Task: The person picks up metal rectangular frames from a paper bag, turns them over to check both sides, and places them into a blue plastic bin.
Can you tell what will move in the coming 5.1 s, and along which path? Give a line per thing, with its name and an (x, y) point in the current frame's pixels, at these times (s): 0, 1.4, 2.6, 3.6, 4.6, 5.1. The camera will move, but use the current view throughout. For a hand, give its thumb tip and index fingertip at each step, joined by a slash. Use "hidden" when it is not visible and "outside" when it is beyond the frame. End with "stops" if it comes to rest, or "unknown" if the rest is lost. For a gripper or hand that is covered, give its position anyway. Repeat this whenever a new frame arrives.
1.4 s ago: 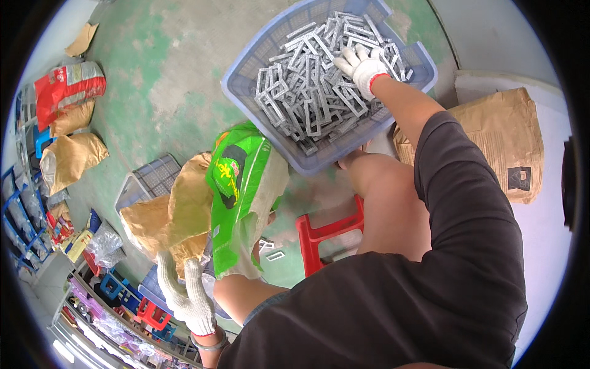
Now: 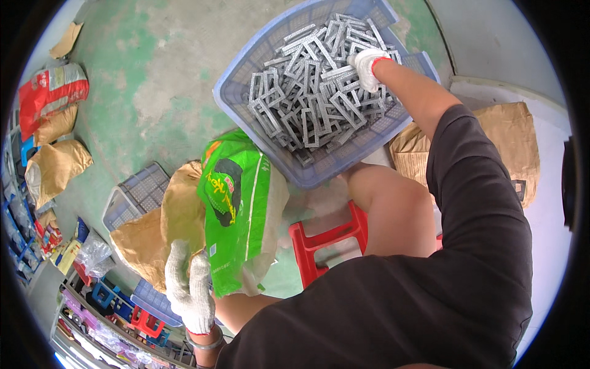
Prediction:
bunch of silver metal frames: (361, 61) outside outside outside outside outside
left hand: (197, 264)/(178, 246) outside outside outside outside outside
right hand: (377, 87)/(359, 69) outside outside outside outside outside

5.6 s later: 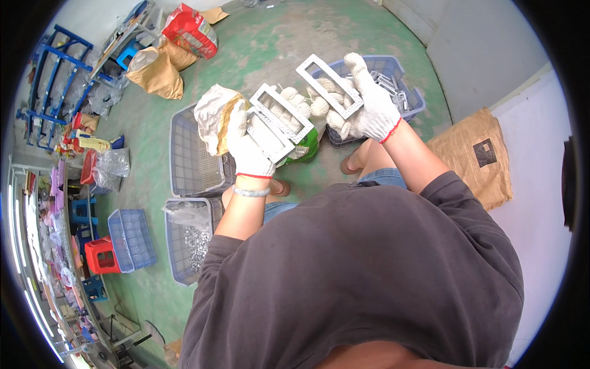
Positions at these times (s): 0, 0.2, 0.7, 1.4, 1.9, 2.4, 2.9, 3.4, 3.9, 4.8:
bunch of silver metal frames: (288, 116) (288, 117) (277, 120) (257, 129) (205, 128) (246, 141) hidden hidden hidden hidden
left hand: (232, 109)/(270, 89) (236, 109)/(269, 89) (238, 113)/(263, 94) (242, 121)/(253, 110) (201, 119)/(200, 116) (236, 126)/(240, 131) (228, 141)/(231, 135) (235, 102)/(224, 98) (253, 91)/(246, 87) (273, 83)/(267, 81)
right hand: (352, 60)/(317, 75) (319, 75)/(306, 79) (308, 78)/(291, 92) (267, 125)/(260, 115) (242, 110)/(228, 98) (245, 125)/(245, 127) (248, 118)/(242, 114) (361, 90)/(369, 97) (364, 80)/(375, 95) (385, 100)/(386, 82)

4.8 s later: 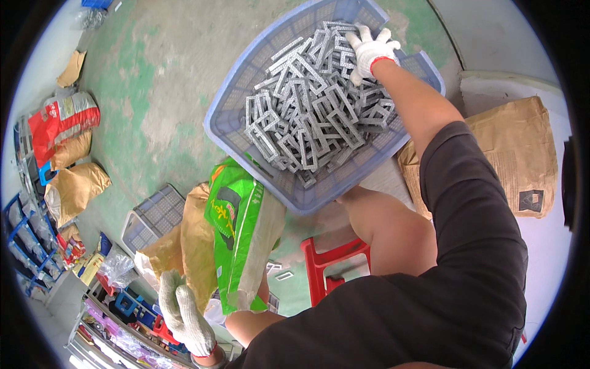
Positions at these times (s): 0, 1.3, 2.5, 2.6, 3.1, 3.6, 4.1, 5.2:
silver rectangular metal frame: hidden hidden (327, 368) outside outside outside (380, 363) outside
silver rectangular metal frame: hidden hidden (387, 324) (383, 344) outside (403, 358) (426, 300) (405, 263)
silver rectangular metal frame: hidden hidden hidden hidden hidden hidden (425, 306) (355, 267)
left hand: (181, 293)/(168, 277) (182, 297)/(170, 283) outside outside outside outside outside outside
right hand: (362, 78)/(351, 35) (359, 46)/(361, 23) (400, 346)/(382, 274) (391, 366)/(383, 323) outside outside (452, 290)/(458, 269) (436, 241)/(407, 211)

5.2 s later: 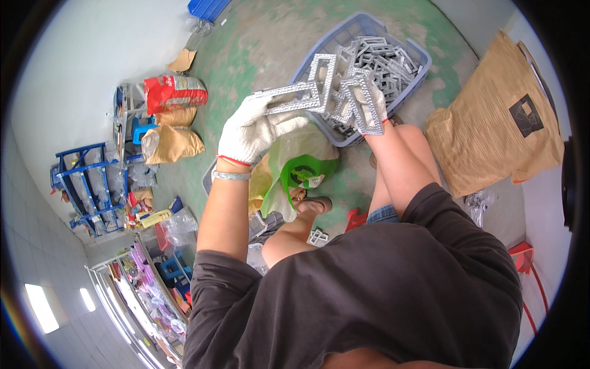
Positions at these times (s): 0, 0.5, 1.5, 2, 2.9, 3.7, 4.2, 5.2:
silver rectangular metal frame: (289, 98) (249, 127) hidden hidden hidden hidden hidden hidden
silver rectangular metal frame: (362, 105) (373, 101) (359, 102) (364, 107) (325, 127) (270, 121) (261, 177) hidden
silver rectangular metal frame: (320, 82) (338, 79) (327, 87) (331, 93) (308, 99) (315, 99) (318, 101) (278, 151)
left hand: (262, 100)/(279, 89) (246, 150)/(244, 130) (196, 198)/(201, 205) (218, 186)/(217, 192) (299, 122)/(302, 122) (249, 140)/(257, 135) (249, 204)/(242, 193) (224, 190)/(219, 183)
right hand: (363, 78)/(336, 62) (364, 78)/(344, 62) (349, 84)/(335, 75) (350, 94)/(340, 85) (325, 103)/(313, 86) (330, 86)/(321, 79) (338, 101)/(320, 82) (291, 145)/(274, 134)

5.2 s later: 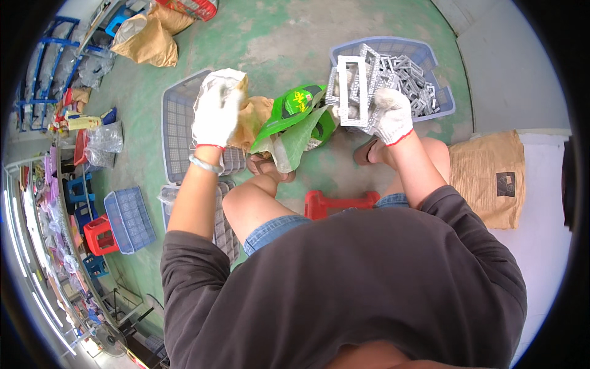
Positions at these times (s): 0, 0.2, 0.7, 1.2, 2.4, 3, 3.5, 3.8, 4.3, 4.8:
silver rectangular metal frame: (352, 90) (340, 95) (336, 96) (281, 94) hidden hidden hidden hidden hidden hidden
silver rectangular metal frame: (367, 74) (357, 76) (360, 80) (356, 91) (325, 105) (310, 112) (285, 147) (270, 152) (219, 143) (206, 111)
silver rectangular metal frame: hidden hidden hidden hidden hidden hidden (331, 153) (331, 133) (325, 122) (316, 118)
silver rectangular metal frame: hidden hidden hidden (372, 121) (351, 128) (360, 139) (359, 140) (368, 135) (359, 121) (348, 115)
left hand: (243, 95)/(232, 86) (342, 132)/(308, 78) (339, 142)/(338, 106) (234, 110)/(270, 107) (285, 79)/(291, 72) (275, 78)/(292, 75) (265, 113)/(272, 81) (247, 115)/(246, 69) (194, 117)/(185, 83) (184, 103)/(176, 94)
right hand: (380, 93)/(354, 74) (367, 101)/(349, 77) (364, 109)/(345, 73) (368, 118)/(339, 79) (338, 140)/(312, 105) (349, 156)/(314, 109) (341, 155)/(318, 110) (347, 150)/(330, 102) (341, 142)/(326, 98) (333, 136)/(319, 97)

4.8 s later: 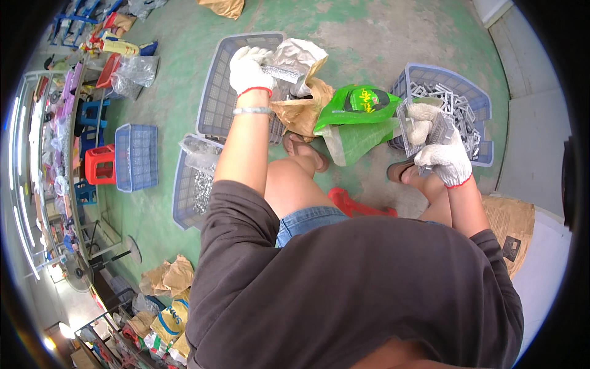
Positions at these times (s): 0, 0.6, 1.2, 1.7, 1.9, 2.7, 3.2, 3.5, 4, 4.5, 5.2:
silver rectangular metal frame: (407, 129) (383, 114) (368, 108) (374, 115) (379, 120) hidden hidden hidden hidden hidden hidden
silver rectangular metal frame: (436, 140) (424, 128) (440, 127) (426, 135) (432, 133) (417, 128) (404, 112) (396, 115) (373, 118) (329, 87) hidden
left hand: (258, 55)/(251, 42) (348, 74)/(351, 69) (350, 108)/(350, 89) (351, 126)/(351, 93) (366, 148)/(357, 84) (288, 77)/(273, 60) (403, 144)/(398, 124) (383, 139)/(365, 95) (361, 129)/(333, 70) (327, 103)/(319, 87) (295, 87)/(284, 91)
right hand: (419, 153)/(413, 111) (428, 141)/(396, 89) (430, 131)/(419, 86) (411, 121)/(408, 103) (414, 125)/(415, 96) (437, 93)/(417, 95) (440, 79)/(406, 83) (433, 82)/(397, 79) (403, 129)/(392, 93) (401, 116)/(404, 81) (445, 148)/(453, 147)

